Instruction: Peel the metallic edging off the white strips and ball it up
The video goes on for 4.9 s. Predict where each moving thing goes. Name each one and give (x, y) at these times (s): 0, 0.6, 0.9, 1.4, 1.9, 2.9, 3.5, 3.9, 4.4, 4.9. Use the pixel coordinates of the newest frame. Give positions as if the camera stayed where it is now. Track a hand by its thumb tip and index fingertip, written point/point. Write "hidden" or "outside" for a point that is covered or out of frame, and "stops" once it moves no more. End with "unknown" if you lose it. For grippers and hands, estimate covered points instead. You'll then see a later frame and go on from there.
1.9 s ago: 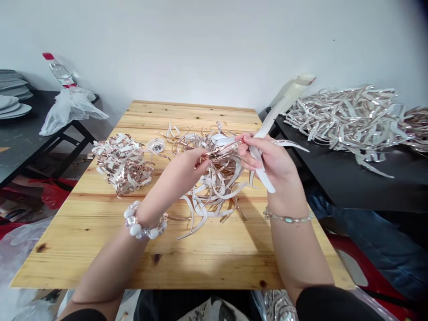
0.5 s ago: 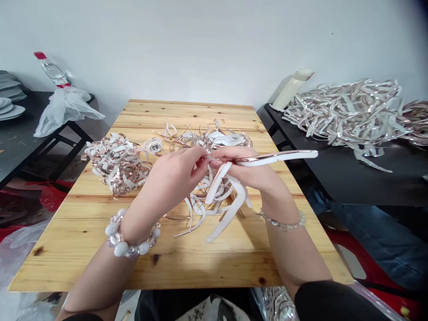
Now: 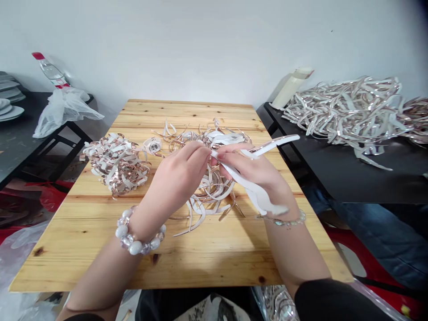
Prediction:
bunch of white strips with metallic edging: (237, 164) (238, 164) (241, 165) (237, 162) (235, 160) (237, 163) (243, 151) (244, 152) (241, 148) (247, 145)
left hand: (207, 158)/(210, 160) (202, 159)/(208, 163) (204, 155)/(206, 159) (207, 162)/(205, 168) (210, 153)/(203, 162) (216, 155)/(216, 165) (234, 174)/(233, 184) (220, 156)/(226, 165) (218, 154)/(221, 164) (217, 159)/(223, 165)
right hand: (214, 156)/(218, 169) (215, 162)/(218, 172) (214, 162)/(219, 174) (215, 163)/(212, 166) (210, 152)/(200, 153) (217, 149)/(216, 155) (235, 131)/(232, 145) (249, 146)/(222, 152) (233, 135)/(222, 145) (241, 127)/(232, 140)

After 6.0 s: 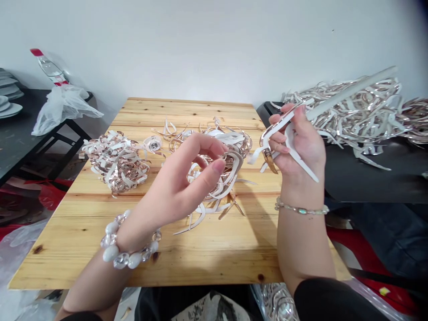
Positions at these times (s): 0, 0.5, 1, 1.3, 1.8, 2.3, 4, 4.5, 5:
bunch of white strips with metallic edging: (288, 125) (259, 139) (242, 153) (241, 150) (245, 148) (245, 149) (255, 143) (267, 144) (269, 141)
ball of peeled metallic edging: (116, 160) (116, 160) (116, 160) (116, 160) (116, 160) (116, 160) (116, 160) (128, 168) (119, 159)
left hand: (225, 164)/(228, 157) (231, 171)/(232, 187) (227, 163)/(227, 178) (228, 173)/(223, 185) (231, 200)/(229, 207) (235, 222)/(245, 232) (108, 122)/(125, 118) (136, 131)/(137, 128) (125, 126)/(117, 109)
right hand: (293, 104)/(287, 112) (269, 110)/(243, 124) (219, 148)/(219, 160) (227, 139)/(222, 150) (229, 136)/(227, 147) (228, 133)/(227, 145) (248, 118)/(245, 128) (266, 114)/(257, 125) (270, 112)/(260, 123)

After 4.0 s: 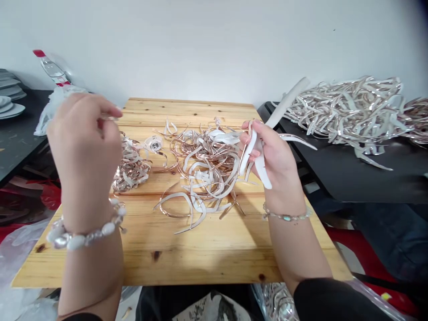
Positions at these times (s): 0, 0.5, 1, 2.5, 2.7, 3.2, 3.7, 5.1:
bunch of white strips with metallic edging: (255, 143) (267, 144) (269, 141) (267, 137) (270, 135) (265, 151) (256, 152) (256, 141)
ball of peeled metallic edging: (130, 165) (130, 168) (122, 159) (122, 159) (122, 159) (122, 159) (122, 159) hidden
left hand: (111, 122)/(128, 118) (138, 131)/(138, 128) (127, 126)/(120, 110) (223, 169)/(219, 179) (215, 163)/(214, 171) (206, 155)/(202, 163) (203, 155)/(206, 155) unknown
right hand: (249, 119)/(245, 128) (267, 114)/(258, 125) (271, 112)/(260, 123) (278, 109)/(265, 119) (288, 111)/(277, 120) (281, 128)/(268, 133) (257, 136)/(250, 139) (240, 135)/(244, 137)

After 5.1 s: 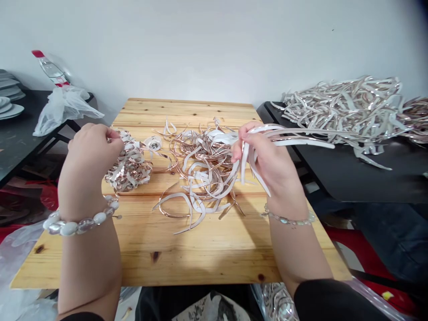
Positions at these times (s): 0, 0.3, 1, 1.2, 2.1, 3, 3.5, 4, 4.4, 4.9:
bunch of white strips with metallic edging: (254, 141) (238, 150) (241, 158) (257, 155) (246, 155) (241, 158) (245, 157) (248, 162) (250, 166) (242, 155)
ball of peeled metallic edging: hidden (128, 164) (119, 161) stops
right hand: (238, 135)/(242, 137) (221, 151)/(218, 153) (214, 164)/(216, 171) (225, 157)/(232, 172) (221, 146)/(228, 177) (220, 144)/(221, 172) (226, 142)/(228, 174) (221, 152)/(220, 169) (225, 151)/(225, 176) (231, 129)/(244, 158)

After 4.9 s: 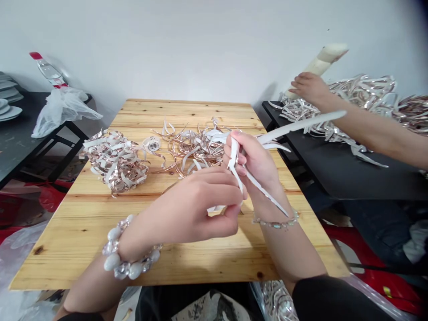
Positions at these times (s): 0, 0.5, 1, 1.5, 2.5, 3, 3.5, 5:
bunch of white strips with metallic edging: (238, 154) (241, 150) (235, 152) (234, 157) (252, 152) (245, 154) (245, 152) (249, 157)
left hand: (233, 205)/(227, 221) (229, 192)/(231, 221) (235, 218)/(237, 241) (269, 278)/(245, 288) (233, 173)/(218, 188) (227, 164)/(226, 187) (235, 187)/(223, 205) (270, 316)/(252, 311)
right hand: (227, 129)/(240, 157) (245, 143)/(219, 161) (232, 131)/(220, 154) (221, 130)/(216, 146) (256, 126)/(236, 141) (253, 135)/(219, 157) (237, 123)/(233, 149) (232, 126)/(241, 138)

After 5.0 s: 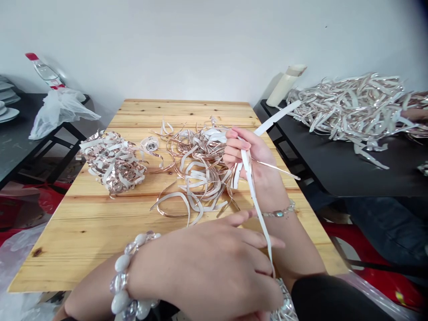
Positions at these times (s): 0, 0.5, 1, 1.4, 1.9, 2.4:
bunch of white strips with metallic edging: (247, 155) (277, 142) (273, 149) (269, 150) (246, 162) (234, 167)
left hand: (268, 315)/(250, 310) (230, 223)/(217, 235) (232, 184)/(232, 185) (235, 187)/(234, 189) (253, 206)/(255, 211) (219, 173)/(225, 180)
right hand: (229, 125)/(239, 136) (276, 112)/(286, 123) (278, 105)/(284, 125) (269, 111)/(280, 125) (226, 132)/(237, 141) (220, 136)/(232, 147)

